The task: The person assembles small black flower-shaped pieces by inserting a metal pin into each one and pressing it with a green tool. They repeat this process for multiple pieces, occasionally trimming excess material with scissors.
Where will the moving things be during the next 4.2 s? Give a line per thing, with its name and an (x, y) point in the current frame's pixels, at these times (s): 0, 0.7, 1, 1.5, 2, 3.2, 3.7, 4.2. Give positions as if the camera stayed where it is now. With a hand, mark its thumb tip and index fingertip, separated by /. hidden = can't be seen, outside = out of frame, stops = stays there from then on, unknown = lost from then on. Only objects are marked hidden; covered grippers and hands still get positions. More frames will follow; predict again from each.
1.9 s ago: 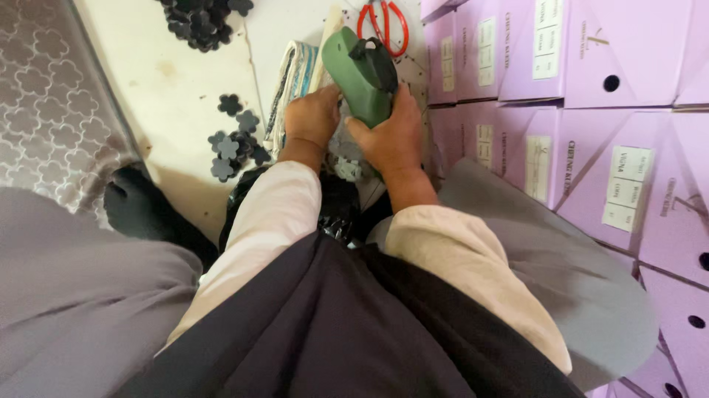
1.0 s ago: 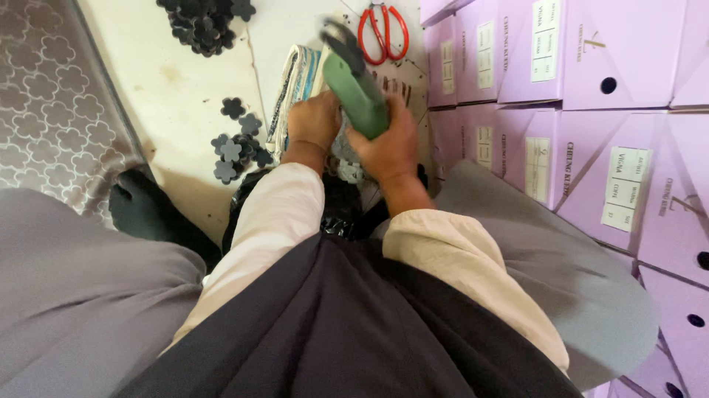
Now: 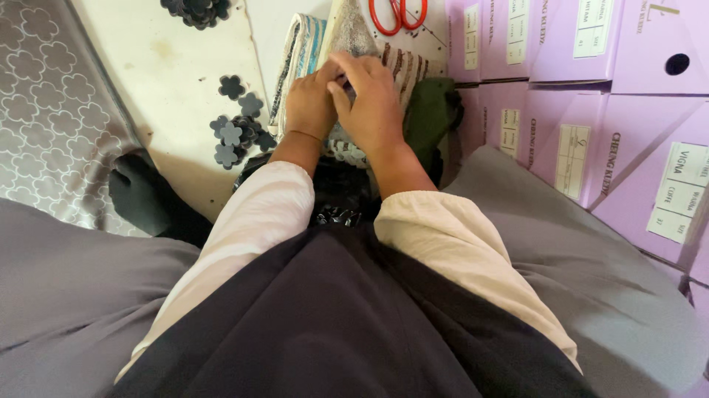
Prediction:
metal punch pin: (350, 71) (360, 70) (353, 42) (353, 47) (354, 52) (374, 70) (346, 56) (346, 54)
black flower piece: (346, 70) (346, 66) (335, 27) (338, 27) (341, 37) (314, 15) (327, 29) (335, 38)
left hand: (341, 79)/(341, 53) (338, 76)/(334, 66) (337, 35)/(328, 22) (335, 36)/(330, 31) (337, 46)/(333, 40) (317, 30)/(295, 5) (325, 37)/(322, 29) (333, 45)/(333, 35)
right hand: (335, 92)/(337, 60) (366, 73)/(364, 67) (361, 55)/(362, 40) (359, 60)/(365, 54) (362, 54)/(362, 65) (375, 79)/(364, 92) (352, 72)/(356, 62) (351, 70)/(354, 62)

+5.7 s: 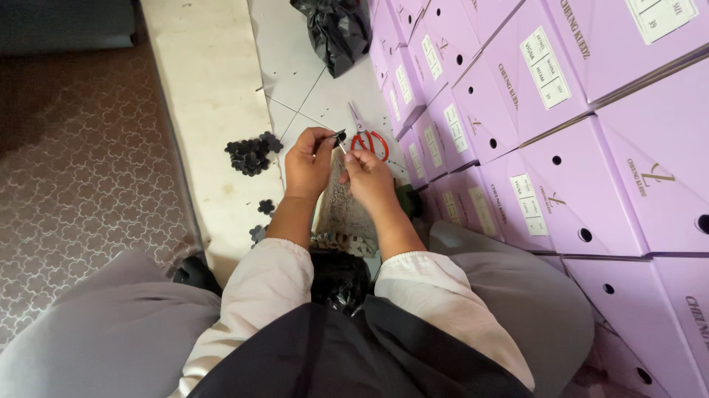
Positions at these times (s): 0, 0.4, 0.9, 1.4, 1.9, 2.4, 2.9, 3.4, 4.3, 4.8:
metal punch pin: (345, 150) (351, 142) (360, 138) (370, 135) (380, 131) (385, 118) (378, 122) (381, 123) (363, 135) (359, 139)
black flower piece: (339, 137) (340, 129) (344, 124) (350, 114) (354, 115) (349, 117) (348, 110) (349, 113) (345, 115) (344, 124)
left hand: (332, 141)/(331, 137) (332, 133)/(326, 125) (334, 125)/(327, 108) (345, 123)/(337, 98) (345, 125)/(336, 85) (344, 124)/(333, 101) (345, 115)/(343, 116) (336, 118)/(336, 118) (336, 120)/(339, 122) (335, 129)/(333, 128)
right hand: (347, 157)/(343, 157) (351, 148)/(349, 138) (346, 138)/(346, 126) (351, 132)/(351, 118) (365, 137)/(364, 128) (361, 113)/(356, 117) (362, 115)/(353, 115) (363, 114)/(356, 123) (344, 125)/(349, 122) (346, 131)/(347, 127)

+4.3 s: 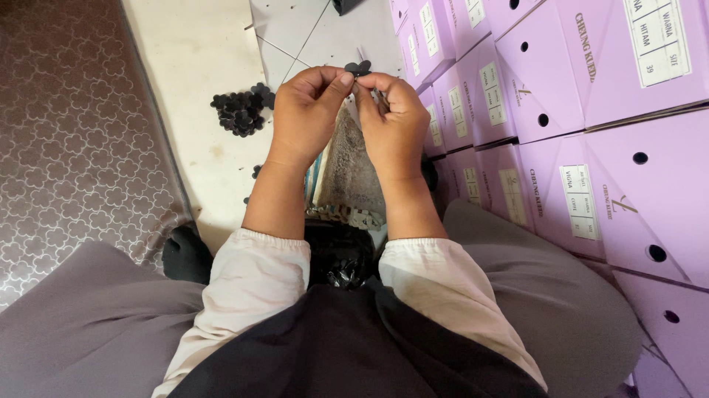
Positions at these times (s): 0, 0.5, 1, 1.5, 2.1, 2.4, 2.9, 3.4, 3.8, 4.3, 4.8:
metal punch pin: (380, 98) (375, 103) (390, 92) (381, 79) (369, 63) (372, 83) (362, 86) (357, 101) (377, 115) (372, 167) (357, 167)
black flower piece: (358, 71) (356, 82) (348, 86) (346, 80) (331, 68) (329, 71) (336, 74) (343, 83) (352, 111) (357, 162) (349, 161)
left hand: (347, 77)/(350, 79) (344, 88)/(342, 86) (334, 87)/(343, 88) (335, 83)/(341, 90) (325, 81)/(319, 63) (325, 79)/(321, 70) (330, 82)/(330, 73) (336, 90)/(335, 81) (348, 116)/(348, 111) (354, 166)/(352, 157) (350, 167)/(349, 149)
right hand: (357, 85)/(364, 81) (359, 92)/(360, 87) (365, 88)/(365, 77) (358, 99)/(356, 85) (363, 87)/(364, 75) (351, 90)/(360, 67) (359, 86)/(358, 73) (346, 96)/(348, 86) (369, 114)/(367, 112) (366, 166)/(370, 165) (356, 167)/(359, 166)

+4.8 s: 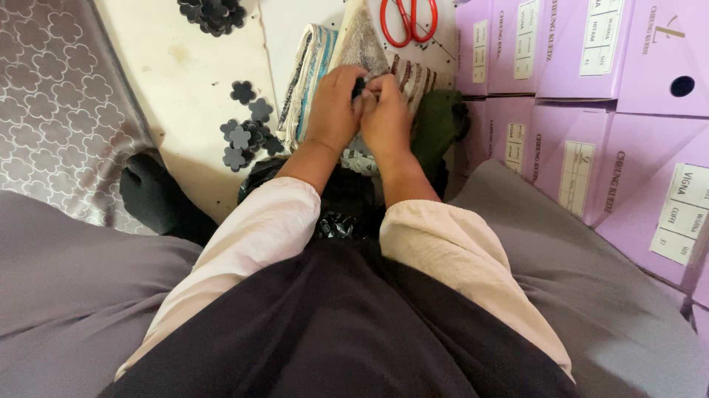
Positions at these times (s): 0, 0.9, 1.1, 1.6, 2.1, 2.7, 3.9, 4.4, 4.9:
green shoe last with black strap: (435, 127) (438, 123) (438, 92) (411, 63) (386, 74) (387, 82) (434, 125) stops
metal punch pin: (368, 94) (365, 83) hidden hidden hidden hidden (384, 60) (369, 29) (366, 42)
black flower piece: (359, 86) hidden hidden hidden hidden hidden (362, 60) (358, 13) (354, 25)
left hand: (359, 94)/(362, 69) (365, 87)/(365, 79) (365, 87)/(366, 79) (366, 84)/(370, 77) (360, 87)/(367, 82) (360, 87)/(370, 79) (340, 56)/(346, 36) (348, 16)/(350, 6) (343, 25)/(344, 16)
right hand: (366, 93)/(370, 92) (412, 136)/(446, 145) (404, 116)/(454, 112) (373, 114)/(423, 76) (373, 116)/(416, 82) (378, 118)/(421, 89) (389, 62)/(389, 56) (372, 37)/(380, 27) (378, 42)/(368, 60)

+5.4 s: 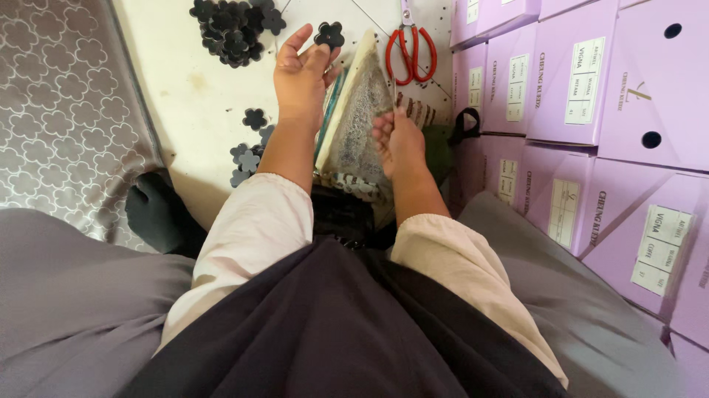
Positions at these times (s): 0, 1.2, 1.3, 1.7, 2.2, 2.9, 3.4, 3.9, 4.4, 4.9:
metal punch pin: (395, 102) (393, 119) (391, 119) (387, 119) (384, 126) (379, 124) (377, 130) stops
black flower piece: (254, 118) (254, 118) (253, 118) (277, 112) (364, 128) (358, 124) stops
left hand: (322, 51)/(312, 32) (260, 122)/(241, 113) (261, 119)/(243, 105) (287, 114)/(263, 94) (359, 126)/(364, 120) (354, 127)/(318, 98) (353, 129)/(321, 98) (350, 132)/(319, 99) stops
right hand: (400, 110)/(385, 118) (392, 127)/(382, 134) (391, 127)/(381, 134) (387, 126)/(383, 131) (383, 133)/(386, 132) (389, 126)/(387, 123) (381, 130)/(381, 127) (377, 130)/(377, 127) stops

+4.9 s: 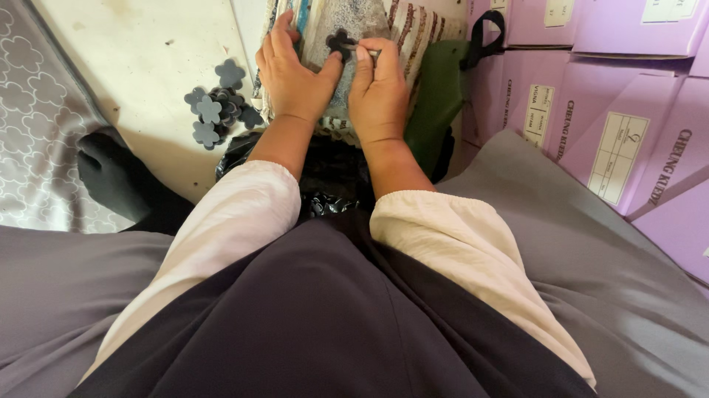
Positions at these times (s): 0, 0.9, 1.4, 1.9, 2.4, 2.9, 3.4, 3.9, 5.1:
green shoe last with black strap: (438, 91) (438, 91) (438, 91) (438, 91) (438, 91) (438, 91) (438, 91) (445, 76) outside
metal punch pin: (360, 50) (362, 44) (358, 59) (361, 58) (366, 49) (362, 42) (365, 44) (353, 41) (359, 32)
left hand: (335, 57)/(288, 10) (335, 54)/(327, 24) (341, 54)/(336, 52) (341, 56)/(339, 52) (341, 56)/(338, 52) (331, 64)/(306, 23) (352, 44)/(354, 11) (354, 44)/(359, 30) (354, 38)/(355, 26)
right hand: (361, 51)/(366, 44) (358, 43)/(362, 38) (360, 72)/(361, 60) (354, 58)/(359, 48) (362, 49)/(365, 43) (356, 41)/(359, 36) (351, 42)/(355, 37) (427, 89)/(468, 99) (369, 52)/outside

